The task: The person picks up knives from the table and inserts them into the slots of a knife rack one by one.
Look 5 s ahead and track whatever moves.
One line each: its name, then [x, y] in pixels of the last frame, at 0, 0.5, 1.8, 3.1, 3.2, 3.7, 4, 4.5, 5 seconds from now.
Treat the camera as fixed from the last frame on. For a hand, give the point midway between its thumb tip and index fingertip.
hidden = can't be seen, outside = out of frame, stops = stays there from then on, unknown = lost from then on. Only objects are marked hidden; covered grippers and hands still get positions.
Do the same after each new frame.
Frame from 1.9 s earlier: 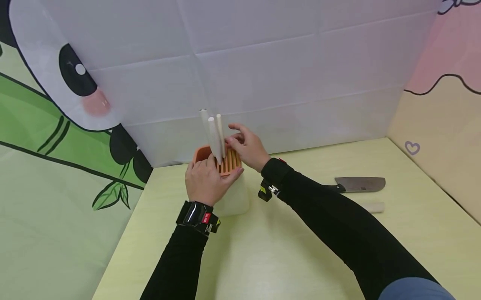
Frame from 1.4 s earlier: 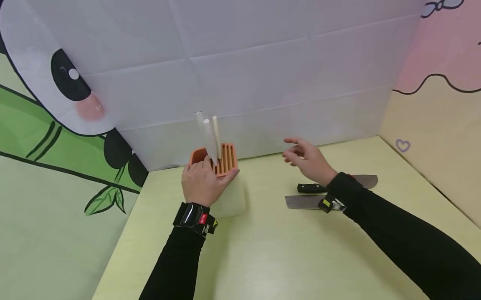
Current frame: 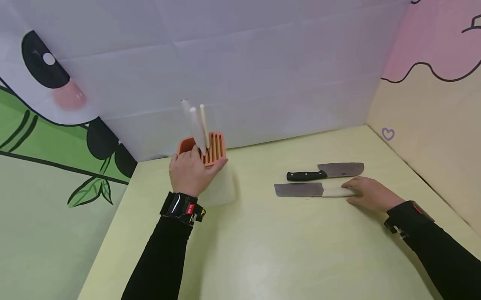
cream-handled knife with a wide rectangular blade: [317, 191] [309, 205] [295, 198] [289, 190] [290, 189] [295, 182] [297, 182] [295, 180] [300, 170]
right hand: [337, 195] [330, 209] [312, 203] [311, 179] [311, 176] [313, 156] [315, 151] [311, 153] [314, 143]

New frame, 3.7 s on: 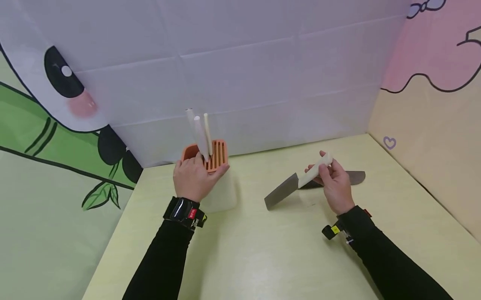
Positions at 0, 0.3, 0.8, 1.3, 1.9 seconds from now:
cream-handled knife with a wide rectangular blade: [297, 182] [298, 182] [296, 180] [302, 174] [304, 153]
right hand: [312, 159] [314, 155] [310, 156] [313, 148] [299, 120]

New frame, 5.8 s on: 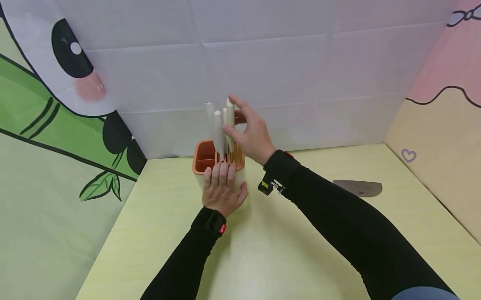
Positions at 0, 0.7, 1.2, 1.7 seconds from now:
right hand: [220, 113] [218, 120] [226, 127] [222, 146]

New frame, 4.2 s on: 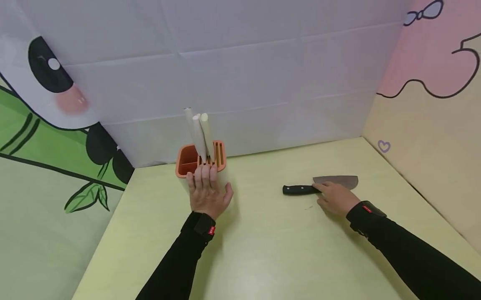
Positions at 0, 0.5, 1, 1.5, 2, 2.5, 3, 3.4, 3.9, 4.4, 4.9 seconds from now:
black-handled kitchen knife: [321, 184] [313, 192] [313, 191] [313, 192] [313, 191] [308, 183] [301, 162] [287, 159] [267, 175] [262, 177] [264, 183]
left hand: [214, 174] [214, 174] [213, 173] [214, 173] [214, 172] [213, 173] [211, 173] [230, 175] [256, 179] [258, 180] [261, 185]
right hand: [308, 193] [301, 200] [292, 195] [294, 194] [295, 194] [296, 183] [291, 160] [281, 155] [263, 164] [256, 170] [258, 166]

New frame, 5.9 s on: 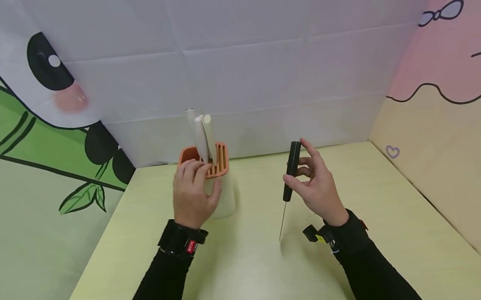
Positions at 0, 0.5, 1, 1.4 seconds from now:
black-handled kitchen knife: [288, 192] [289, 185] [277, 147] [249, 116]
right hand: [286, 160] [292, 155] [280, 116] [249, 78]

